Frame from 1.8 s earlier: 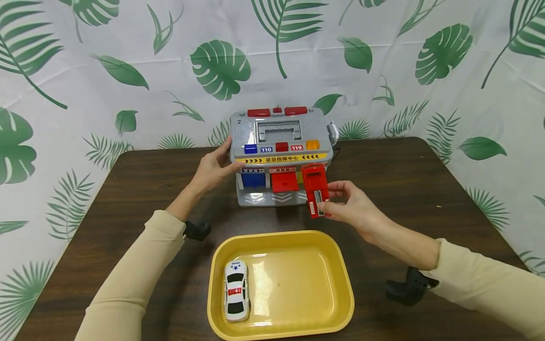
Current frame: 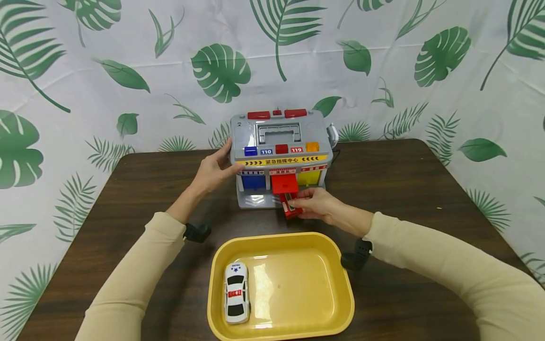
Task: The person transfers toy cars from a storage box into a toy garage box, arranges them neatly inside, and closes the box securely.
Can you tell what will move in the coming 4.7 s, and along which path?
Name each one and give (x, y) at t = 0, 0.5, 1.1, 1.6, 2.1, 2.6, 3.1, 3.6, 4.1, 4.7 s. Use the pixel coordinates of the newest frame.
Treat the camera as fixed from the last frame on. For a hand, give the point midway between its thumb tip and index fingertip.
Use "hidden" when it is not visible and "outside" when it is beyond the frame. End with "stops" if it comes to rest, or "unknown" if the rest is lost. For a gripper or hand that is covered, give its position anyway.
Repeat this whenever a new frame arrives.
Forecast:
right hand: (296, 199) (294, 194) (294, 195) (294, 193) (297, 190) (295, 185) (295, 183) (314, 180) (320, 177) (310, 175)

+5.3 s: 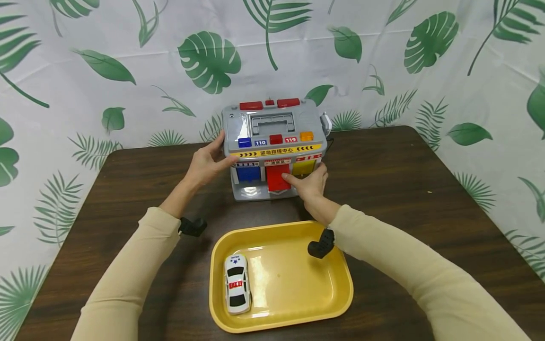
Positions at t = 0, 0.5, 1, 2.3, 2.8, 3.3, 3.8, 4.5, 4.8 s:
right hand: (305, 166) (305, 165) (305, 165) (303, 165) (303, 165) (304, 164) (305, 165) (324, 160) (332, 144)

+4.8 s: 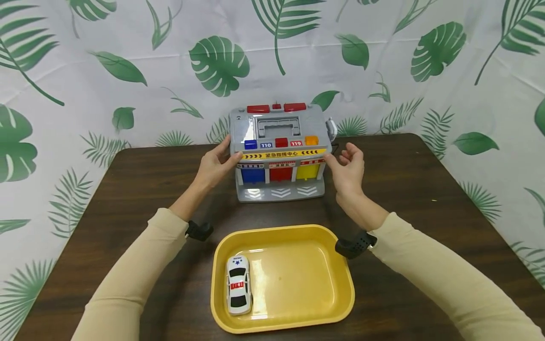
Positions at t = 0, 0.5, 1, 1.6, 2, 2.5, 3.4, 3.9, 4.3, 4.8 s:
right hand: (338, 149) (285, 145) (255, 151) (253, 151) (252, 152) (252, 152) (254, 151) (257, 164) (256, 229) (249, 272)

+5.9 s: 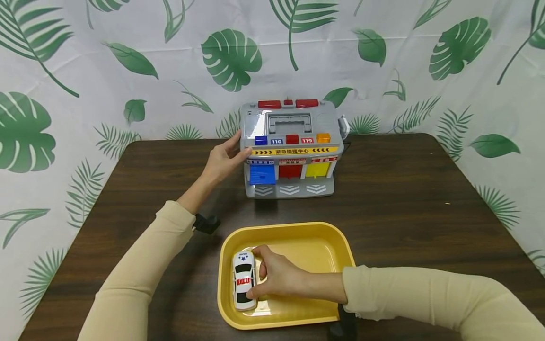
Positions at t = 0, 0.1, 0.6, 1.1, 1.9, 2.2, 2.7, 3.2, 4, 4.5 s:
white toy police car: (244, 280) (245, 280) (245, 281) (247, 276) (252, 265) (254, 265) (275, 205) (294, 193) (272, 196) (264, 195)
right hand: (251, 274) (251, 274) (252, 276) (254, 269) (259, 261) (260, 267) (282, 211) (300, 195) (278, 194) (271, 189)

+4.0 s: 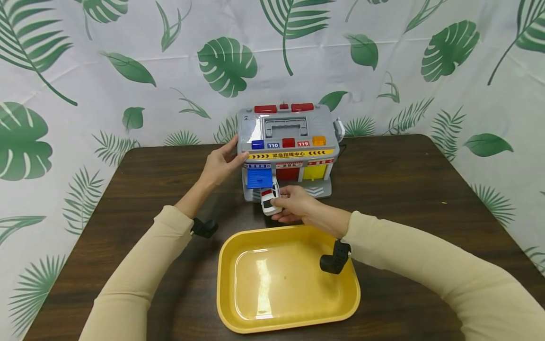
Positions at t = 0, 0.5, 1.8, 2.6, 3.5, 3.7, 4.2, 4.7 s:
white toy police car: (270, 199) (262, 198) (260, 193) hidden hidden hidden hidden hidden
right hand: (276, 197) (268, 193) (270, 187) (274, 181) (280, 173) (280, 176) (291, 176) (290, 176)

